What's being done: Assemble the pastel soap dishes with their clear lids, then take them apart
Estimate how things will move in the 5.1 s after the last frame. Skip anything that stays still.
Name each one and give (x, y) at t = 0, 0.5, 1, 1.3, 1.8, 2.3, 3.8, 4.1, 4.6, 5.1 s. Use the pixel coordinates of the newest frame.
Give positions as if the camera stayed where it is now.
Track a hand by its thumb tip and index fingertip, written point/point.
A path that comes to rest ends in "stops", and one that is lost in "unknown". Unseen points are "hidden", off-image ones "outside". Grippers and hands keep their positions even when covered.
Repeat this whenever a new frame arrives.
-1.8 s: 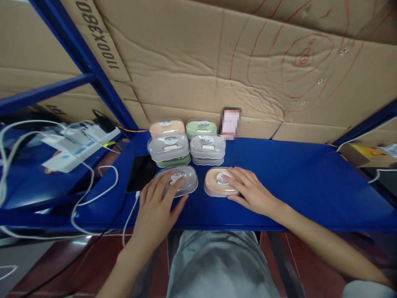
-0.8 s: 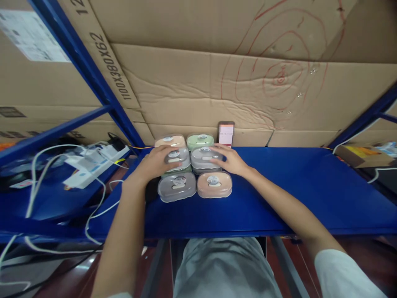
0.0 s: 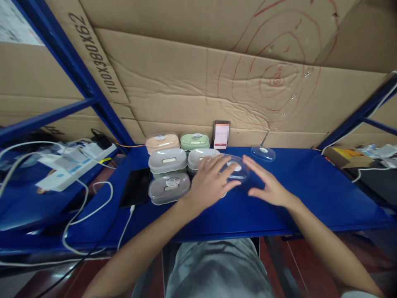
clear oval lid: (233, 168) (256, 168) (274, 164) stops
clear oval lid: (209, 183) (209, 183) (217, 178) (258, 181) (290, 182) stops
clear oval lid: (169, 185) (173, 186) (178, 184) (247, 220) (261, 190) (284, 195) stops
gray soap dish body: (169, 189) (169, 189) (169, 189) (169, 189) (172, 191) (193, 196) hidden (253, 167) stops
peach soap dish body: (210, 187) (210, 187) (210, 187) (210, 187) (210, 187) (226, 183) (265, 153) stops
gray soap dish body: (167, 161) (167, 161) (167, 161) (167, 161) (167, 161) (167, 161) (170, 161) (170, 161) (185, 161) (192, 159)
gray soap dish body: (203, 158) (203, 158) (203, 158) (203, 158) (203, 158) (203, 158) (203, 158) (203, 160) (217, 162) (238, 149)
cream soap dish tray: hidden hidden hidden hidden hidden (225, 192) (255, 178) stops
left hand: (236, 181)/(235, 167) (182, 196)/(183, 180) (175, 196)/(178, 182) (247, 236)/(252, 222) (201, 203)/(206, 192) (197, 207)/(201, 200) (195, 169)/(199, 160) (179, 168)/(180, 158) (188, 169)/(188, 165) (193, 168)/(192, 164)
right hand: (249, 184)/(245, 159) (259, 182)/(256, 168) (230, 189)/(225, 173) (266, 192)/(264, 178) (245, 207)/(237, 190) (231, 193)/(226, 186) (239, 162)/(231, 153) (206, 172)/(201, 162) (221, 171)/(220, 169) (239, 157)/(238, 155)

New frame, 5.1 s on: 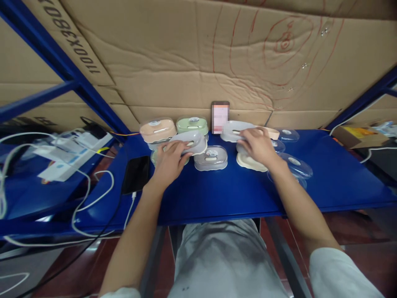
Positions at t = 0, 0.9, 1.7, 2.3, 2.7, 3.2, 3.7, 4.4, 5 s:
gray soap dish body: (188, 143) (273, 125) (261, 124) stops
gray soap dish body: (239, 131) (287, 142) (316, 149) stops
clear oval lid: (163, 156) (163, 156) (176, 153) (180, 150) stops
clear oval lid: (211, 155) (211, 155) (210, 154) (220, 146) stops
green soap dish body: (160, 160) (160, 160) (178, 157) (190, 157) (196, 156) (250, 148) (232, 150) (234, 152) (284, 155)
gray soap dish body: (211, 159) (211, 159) (208, 169) (208, 175) (214, 166) (285, 139) (288, 133) stops
cream soap dish tray: hidden hidden hidden hidden (195, 165) (195, 165) (204, 164) (203, 158) (257, 143)
left hand: (191, 152)/(190, 149) (266, 130)/(270, 128) (184, 160)/(184, 147) (195, 167)/(196, 163) (195, 159)/(197, 155) (240, 160)/(250, 158) (212, 159)/(212, 157) (198, 171)/(200, 169) (245, 148)/(251, 148)
right hand: (239, 140)/(239, 138) (290, 124)/(289, 127) (218, 161)/(213, 152) (208, 193)/(209, 182) (221, 171)/(216, 169) (284, 137)/(287, 135) (252, 141)/(251, 142) (242, 157)/(239, 157) (294, 163)/(289, 155)

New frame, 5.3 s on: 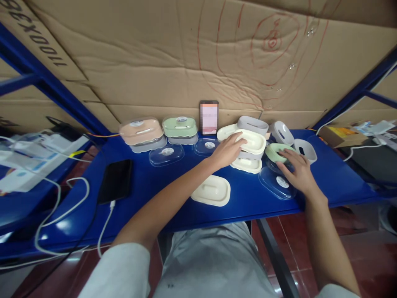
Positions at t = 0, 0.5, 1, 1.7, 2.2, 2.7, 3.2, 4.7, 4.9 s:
clear oval lid: (167, 155) (167, 155) (167, 155) (167, 155) (179, 160) (205, 166) (283, 130) hidden hidden
clear oval lid: (207, 147) (209, 148) (207, 158) (213, 164) (291, 139) hidden hidden (316, 150) (316, 150)
cream soap dish tray: (212, 190) (207, 189) (263, 141) (270, 140) stops
clear oval lid: (180, 123) (180, 123) (180, 123) (180, 123) (180, 123) (180, 123) (180, 123) (255, 126) (267, 129)
green soap dish body: (180, 128) (180, 128) (180, 128) (180, 128) (180, 128) (180, 128) (180, 128) (207, 167) (209, 165)
left hand: (243, 150)/(247, 145) (197, 161)/(200, 152) (205, 168)/(206, 158) (213, 169)/(216, 158) (180, 171)/(180, 152) (204, 181)/(209, 158) (180, 138)/(178, 119) (204, 179)/(208, 151) (206, 178)/(212, 171)
right hand: (278, 163)/(279, 153) (212, 209)/(209, 194) (273, 152)/(271, 146) (232, 177)/(223, 162) (288, 140)/(294, 136) (237, 172)/(232, 151) (278, 129)/(284, 121) (251, 134)/(251, 123) (266, 126)/(267, 121)

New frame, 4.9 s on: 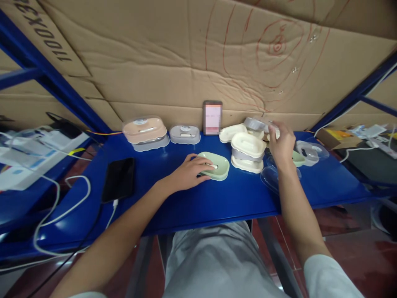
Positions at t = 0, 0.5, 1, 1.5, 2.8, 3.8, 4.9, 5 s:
cream soap dish tray: (248, 144) (248, 144) (248, 144) (209, 150) (275, 120) (290, 132) stops
green soap dish body: (213, 165) (213, 153) (257, 122) (264, 125) stops
cream soap dish tray: hidden (212, 173) (212, 173) (198, 170) (237, 127) (234, 129) stops
clear oval lid: (185, 132) (185, 132) (185, 132) (185, 132) (185, 132) (204, 154) (201, 152) (200, 152)
gray soap dish body: (185, 136) (185, 136) (185, 136) (185, 136) (185, 136) (205, 159) (208, 168) (208, 168)
left hand: (210, 177)/(216, 170) (211, 164)/(214, 159) (207, 186)/(211, 170) (189, 179)/(195, 170) (230, 140)/(236, 129) (206, 163)/(207, 151) (201, 161)/(202, 150) (200, 159)/(201, 149)
right hand: (270, 127)/(270, 122) (233, 158)/(229, 144) (261, 133)/(263, 122) (222, 151)/(218, 146) (286, 125)/(282, 122) (249, 145)/(243, 136) (308, 123)/(303, 126) (308, 124)/(304, 128)

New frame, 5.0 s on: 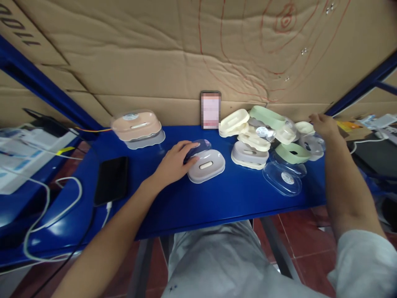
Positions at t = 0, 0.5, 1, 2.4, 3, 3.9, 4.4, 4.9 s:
clear oval lid: (198, 148) (192, 145) (199, 149) (201, 152) (213, 155) (298, 125) hidden hidden
gray soap dish body: (207, 166) (204, 169) (315, 101) hidden (317, 126) stops
cream soap dish tray: hidden hidden (210, 183) (210, 183) (210, 183) (213, 180) (219, 181) (294, 110)
left hand: (197, 157)/(198, 145) (193, 152)/(193, 141) (198, 155)/(200, 145) (200, 160)/(203, 149) (206, 161)/(211, 152) (208, 196)/(219, 180) (220, 196)/(225, 168) (216, 176)/(222, 163)
right hand: (315, 115)/(310, 119) (209, 182)/(200, 170) (311, 115)/(307, 118) unknown

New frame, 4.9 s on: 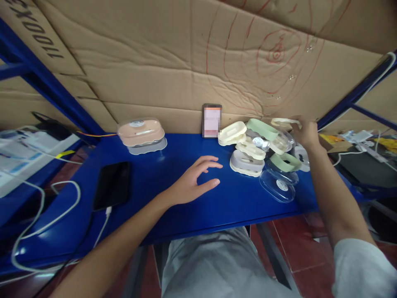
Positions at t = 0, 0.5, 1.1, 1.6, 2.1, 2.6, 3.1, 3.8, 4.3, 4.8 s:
cream soap dish tray: (285, 123) (277, 126) (280, 134) (280, 134) (280, 134) (280, 134) (280, 134) hidden hidden hidden
clear oval lid: (140, 128) (140, 127) (161, 136) (214, 169) (260, 130) (264, 122) hidden hidden hidden hidden
peach soap dish body: (141, 133) (141, 133) (161, 141) (213, 180) (215, 175) (215, 175) (214, 161) (276, 121) stops
cream soap dish tray: hidden hidden hidden hidden hidden hidden (216, 184) (214, 179) (220, 168) (305, 154)
left hand: (218, 180)/(223, 169) (166, 142)/(158, 126) (172, 151)/(159, 135) (209, 194)/(212, 155) (211, 189)/(220, 179) (213, 185)/(218, 183) (214, 174)/(219, 167) (214, 194)/(220, 181) (219, 181)/(218, 168) (156, 144)/(138, 128)
right hand: (293, 124)/(288, 119) (282, 125)/(280, 123) (287, 124)/(283, 120) (216, 180)/(208, 167) (259, 136)/(258, 124) (263, 117)/(262, 118) (226, 180)/(219, 169) (283, 126)/(280, 124) (242, 166)/(237, 150) (310, 170)/(310, 160)

